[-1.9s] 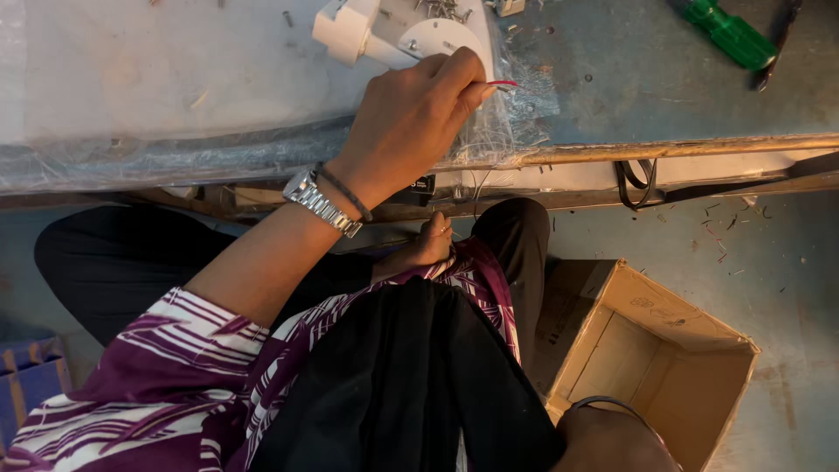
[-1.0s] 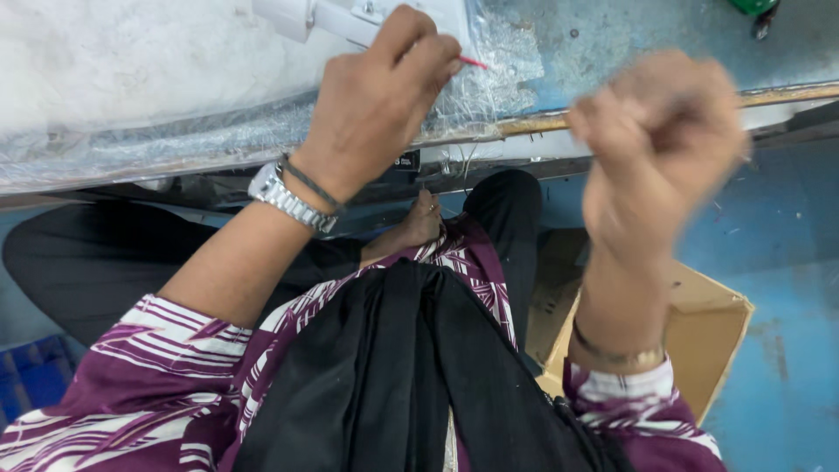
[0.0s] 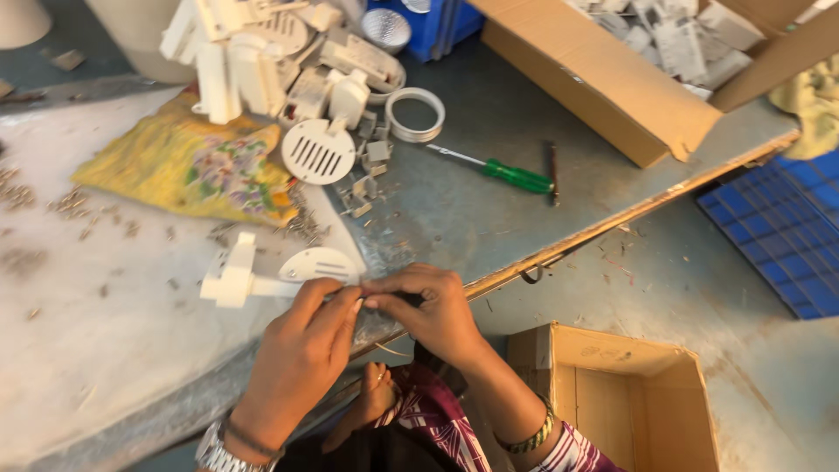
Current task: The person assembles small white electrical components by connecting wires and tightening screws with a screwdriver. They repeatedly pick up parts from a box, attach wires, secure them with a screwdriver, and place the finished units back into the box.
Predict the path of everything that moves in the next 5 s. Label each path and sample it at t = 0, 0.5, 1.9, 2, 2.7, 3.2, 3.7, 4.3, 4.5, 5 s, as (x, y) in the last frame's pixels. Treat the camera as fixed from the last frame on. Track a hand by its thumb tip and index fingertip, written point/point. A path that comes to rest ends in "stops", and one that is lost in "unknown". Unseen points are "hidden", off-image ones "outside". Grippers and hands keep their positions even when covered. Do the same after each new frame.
white track-light mount with round slotted plate and wires: (273, 283) (275, 285) (299, 284) (299, 286) (298, 295) (279, 300) (285, 293) (254, 261) (257, 262) (237, 296)
white rectangular LED driver: hidden hidden hidden hidden (432, 267) (422, 274) (407, 287) (411, 289) (411, 289) (395, 301)
green-handled screwdriver: (492, 168) (492, 168) (492, 168) (492, 168) (492, 168) (492, 168) (492, 168) (517, 160) (528, 156) (417, 288)
left hand: (356, 310)/(357, 287) (354, 312)/(352, 304) (359, 327)/(370, 302) (359, 329)/(371, 305) (376, 328)/(378, 313) (371, 328)/(364, 320) (371, 325)/(355, 323) (346, 284)/(330, 282) (350, 298)/(333, 293) (328, 290)/(313, 291)
right hand: (373, 302)/(370, 283) (383, 317)/(369, 309) unknown

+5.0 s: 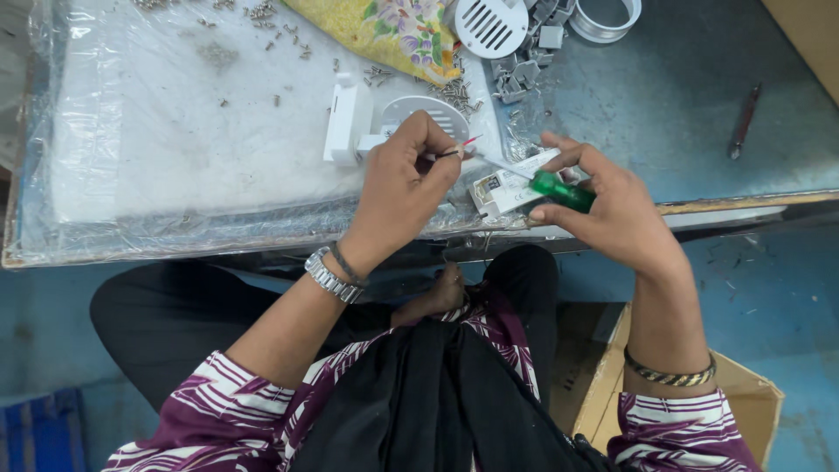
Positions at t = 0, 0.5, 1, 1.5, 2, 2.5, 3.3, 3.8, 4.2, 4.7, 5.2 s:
white track-light mount with round slotted plate and wires: (379, 135) (404, 140) (411, 125) (433, 122) (435, 116) (439, 116) (440, 120) (437, 120) (436, 122) (438, 124) (440, 116)
white rectangular LED driver: (516, 185) (536, 181) (546, 184) stops
green-handled screwdriver: (540, 181) (551, 181) (651, 168) (687, 156) (707, 129) (716, 118) (617, 128) (605, 129) (601, 125) (596, 125) (615, 125)
left hand: (456, 156)/(442, 154) (474, 195)/(470, 179) (479, 178)/(471, 165) (495, 182)/(490, 172) (501, 175)/(494, 164) (503, 177)/(493, 168) (506, 181)/(496, 174) (505, 179)/(495, 173) (499, 179)/(492, 174) (501, 180)/(498, 175) (504, 172)/(498, 171)
right hand: (535, 205)/(555, 168) (541, 205)/(573, 178) (654, 208)/(671, 170) (701, 203)/(736, 184) (764, 112)/outside (743, 126)/outside (627, 128)/(776, 69) (607, 131)/(742, 71) (598, 127)/(731, 62) (594, 127)/(724, 65) (636, 127)/(794, 69)

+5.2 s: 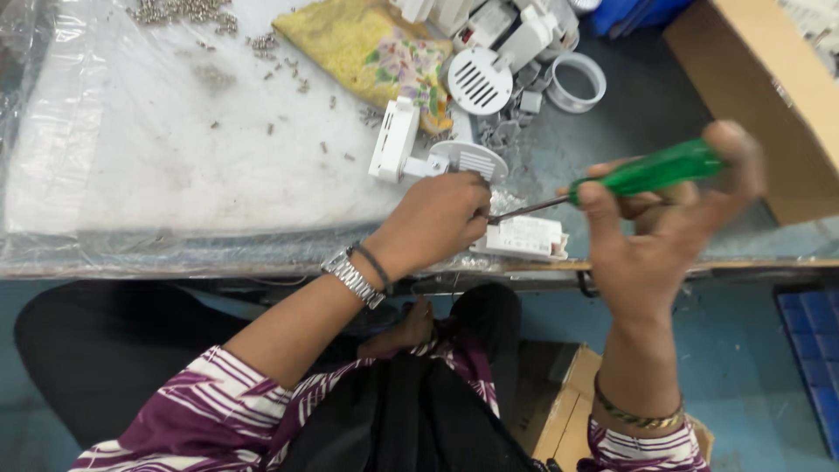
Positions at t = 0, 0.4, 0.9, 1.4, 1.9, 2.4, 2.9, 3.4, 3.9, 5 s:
green-handled screwdriver: (583, 193) (601, 214) (598, 221) (599, 221) (601, 225) (595, 227) (608, 241) (608, 241) (580, 237) (570, 238)
left hand: (480, 219)/(475, 217) (476, 229)/(477, 217) (473, 227)/(467, 219) (473, 226)/(462, 222) (464, 219)/(462, 221) (455, 230)/(459, 227) (470, 236)/(463, 229) (466, 233)/(460, 233) (467, 238)/(461, 232) (463, 235)/(468, 230)
right hand: (600, 195)/(726, 169) (614, 227)/(732, 215) (594, 219)/(717, 203) (599, 220)/(719, 211) (605, 224)/(728, 217) (600, 235)/(729, 224) (628, 260)/(778, 258) (632, 249)/(658, 253) (603, 250)/(662, 218) (597, 249)/(690, 226)

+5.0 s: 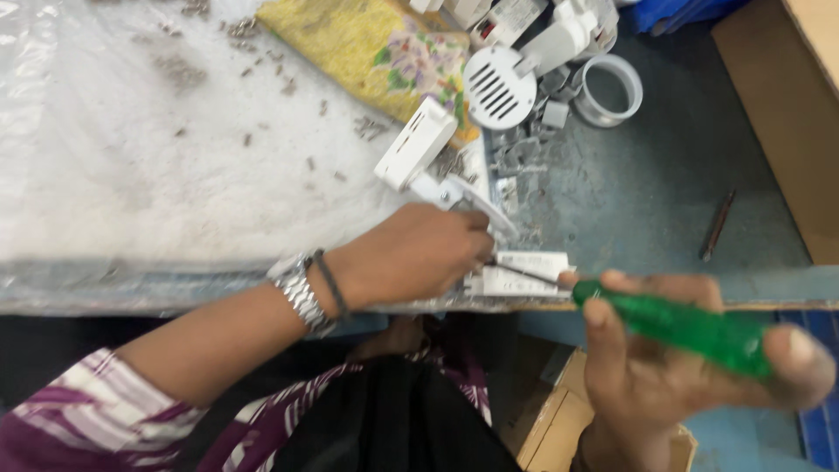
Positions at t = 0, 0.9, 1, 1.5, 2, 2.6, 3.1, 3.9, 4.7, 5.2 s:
white track-light mount with round slotted plate and wires: (438, 185) (432, 176) (433, 185) (428, 184) (449, 166) (436, 173) (433, 171) (444, 175) (451, 184) (453, 186)
white rectangular LED driver: (523, 274) (523, 274) (523, 274) (506, 275) (518, 279) (518, 279) (518, 279) (508, 276) (517, 279) (502, 277)
green-handled screwdriver: (589, 294) (634, 204) (635, 209) stops
small grey plastic terminal cover: hidden hidden hidden hidden hidden (572, 176) (530, 241) (511, 264) (491, 259) (488, 263)
left hand: (465, 262)/(470, 256) (476, 256)/(467, 240) (466, 259)/(471, 240) (446, 247)/(468, 224) (474, 233)/(474, 216) (465, 233)/(491, 216) (459, 239)/(494, 207) (471, 247)/(473, 238) (476, 242)/(502, 221) (474, 247)/(500, 227)
right hand: (616, 302)/(730, 295) (626, 237)/(625, 229) (626, 242)/(634, 222) (535, 247)/(518, 241) (550, 149)/(552, 136) (581, 166)/(574, 146) (530, 246)/(544, 233) (511, 275)/(514, 240) (509, 271)/(515, 249) (511, 279)/(506, 260)

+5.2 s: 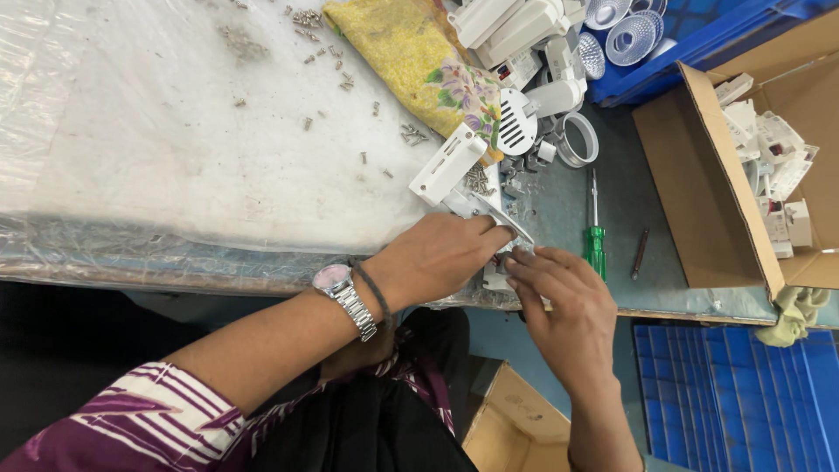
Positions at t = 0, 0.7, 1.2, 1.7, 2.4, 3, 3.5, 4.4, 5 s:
white track-light mount with round slotted plate and wires: (463, 198) (456, 213) (472, 202) (451, 220) (428, 240) (428, 233) (433, 235) (428, 242) (435, 247)
white rectangular LED driver: (511, 277) (507, 290) (500, 284) (497, 268) (502, 268) (510, 263) stops
green-handled screwdriver: (595, 233) (595, 233) (595, 233) (595, 233) (595, 233) (595, 233) (675, 244) (811, 329) (595, 243)
left hand: (477, 253)/(501, 236) (479, 276)/(494, 249) (491, 262)/(527, 228) (511, 217)/(501, 215) (459, 237)/(497, 190) (468, 234)/(498, 174) (475, 236)/(500, 178) (458, 234)/(490, 184) (464, 238)/(496, 189)
right hand: (512, 280)/(511, 263) (498, 303)/(497, 280) (482, 294)/(492, 268) (477, 283)/(490, 258) (483, 287)/(504, 254) (585, 214)/(595, 218) (664, 233)/(666, 219) (834, 293)/(728, 296) (583, 195)/(551, 231)

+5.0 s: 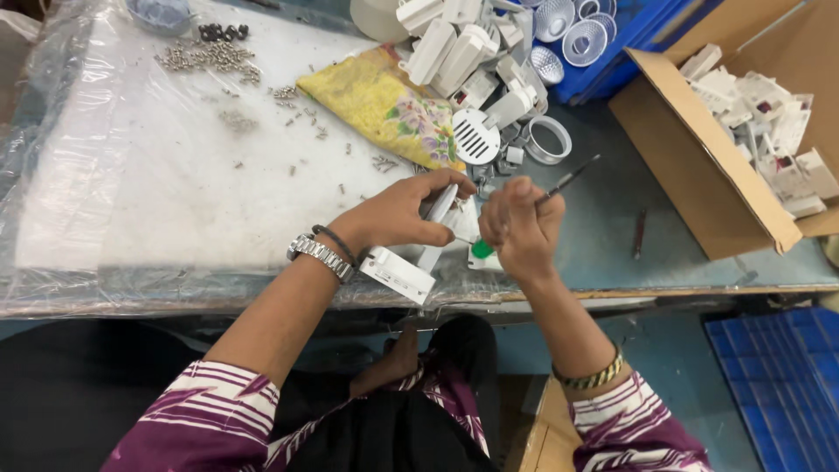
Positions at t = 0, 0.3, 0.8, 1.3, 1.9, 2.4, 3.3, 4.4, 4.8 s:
white track-light mount with round slotted plate and wires: (426, 254) (430, 248) (424, 243) (426, 245) (424, 249) (415, 250) (433, 216) hidden hidden
white rectangular LED driver: (496, 256) (496, 256) (496, 256) (500, 271) (496, 274) (495, 269) (514, 242) hidden hidden
green-handled screwdriver: (527, 210) (546, 208) (629, 222) (539, 290) (526, 286) (533, 302) (554, 270) (531, 238) (536, 229)
small grey plastic terminal cover: (486, 247) (486, 247) (486, 247) (487, 254) (480, 255) (478, 254) (492, 231) hidden hidden
left hand: (449, 241)/(473, 193) (450, 237)/(475, 185) (447, 225)/(471, 180) (448, 232)/(472, 182) (447, 233)/(471, 182) (452, 244)/(466, 184) (457, 199)/(415, 216) unknown
right hand: (535, 178)/(521, 217) (567, 172)/(543, 209) (603, 176)/(577, 215) (492, 293)/(509, 251) (494, 293)/(498, 247) (493, 291)/(480, 249) (506, 266)/(510, 228) (500, 213)/(505, 208) (486, 227)/(505, 210)

